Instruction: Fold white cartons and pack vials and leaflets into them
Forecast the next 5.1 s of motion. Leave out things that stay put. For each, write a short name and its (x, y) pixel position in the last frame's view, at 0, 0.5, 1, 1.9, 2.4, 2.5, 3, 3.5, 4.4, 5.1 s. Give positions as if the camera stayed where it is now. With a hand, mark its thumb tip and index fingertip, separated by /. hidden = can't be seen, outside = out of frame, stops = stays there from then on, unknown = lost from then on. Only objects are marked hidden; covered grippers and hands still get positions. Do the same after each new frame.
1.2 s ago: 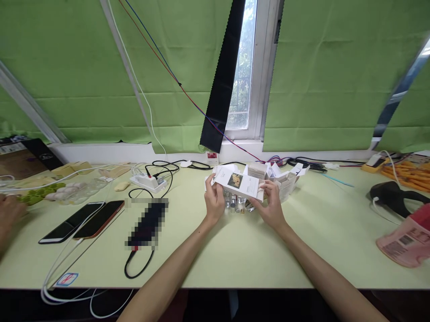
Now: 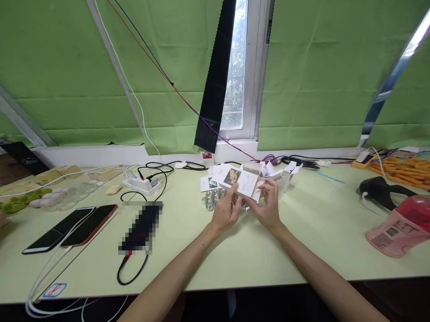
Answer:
white carton with yellow flower picture: (239, 180) (235, 178) (234, 176) (233, 177) (233, 177) (233, 177) (234, 176) (233, 175) (229, 176) (233, 176)
right hand: (247, 197)/(258, 188) (246, 200)/(254, 188) (249, 198)/(255, 185) (256, 191)/(256, 183) (254, 192)/(257, 184) (255, 193)/(257, 184) (254, 194)/(257, 183) (253, 196)/(253, 182) stops

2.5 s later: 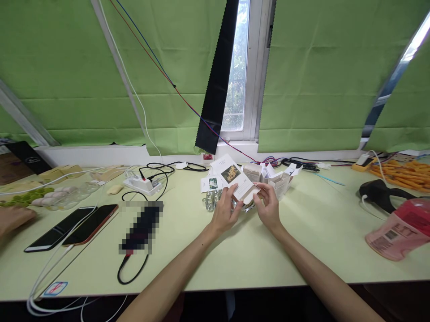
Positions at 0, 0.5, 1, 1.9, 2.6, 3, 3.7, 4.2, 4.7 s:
left hand: (241, 202)/(237, 185) (240, 201)/(237, 185) (239, 200)/(236, 184) (235, 198)/(233, 185) (238, 198)/(238, 185) (236, 197)/(237, 183) stops

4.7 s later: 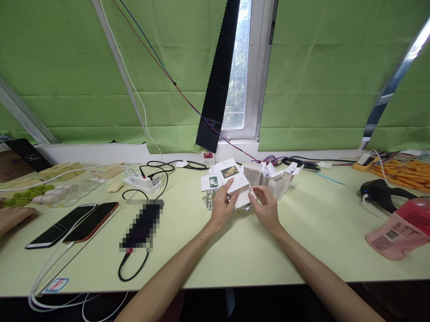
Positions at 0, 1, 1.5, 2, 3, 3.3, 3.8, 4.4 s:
left hand: (236, 192)/(233, 179) (238, 195)/(237, 180) (238, 195)/(238, 180) (243, 197)/(239, 179) (246, 200)/(240, 180) stops

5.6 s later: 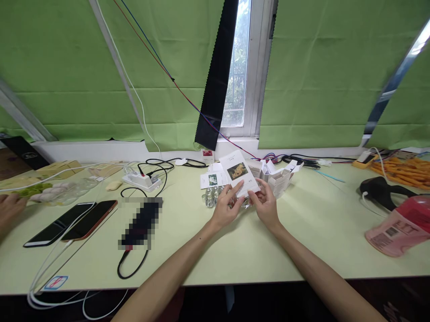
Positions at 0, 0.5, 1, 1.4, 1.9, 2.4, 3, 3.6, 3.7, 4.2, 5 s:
right hand: (250, 191)/(255, 180) (253, 188)/(257, 179) (252, 188)/(249, 186) (252, 188)/(250, 186) (252, 189)/(250, 187) (251, 189)/(250, 188) (250, 188)/(250, 188) (250, 189)/(250, 189) (250, 189)/(250, 189) (250, 189)/(251, 190) (257, 185)/(250, 187)

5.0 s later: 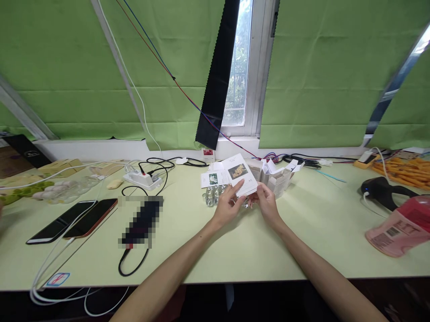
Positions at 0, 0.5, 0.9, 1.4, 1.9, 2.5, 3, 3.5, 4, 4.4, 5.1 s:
right hand: (258, 184)/(250, 187) (258, 184)/(252, 190) (258, 184)/(252, 191) (257, 185)/(252, 191) (258, 185)/(253, 191) (257, 184)/(253, 191) (257, 184)/(254, 192) (263, 183)/(253, 179) (260, 185)/(252, 175) stops

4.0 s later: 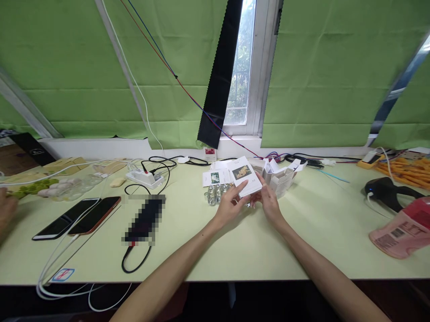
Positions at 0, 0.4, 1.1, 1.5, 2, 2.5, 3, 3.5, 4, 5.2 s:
right hand: (263, 184)/(254, 174) (261, 185)/(253, 173) (260, 185)/(253, 174) (260, 185)/(253, 177) (259, 185)/(252, 180) (259, 185)/(252, 181) (259, 184)/(252, 183) (254, 189)/(250, 178) (253, 188)/(250, 181) (259, 185)/(257, 174)

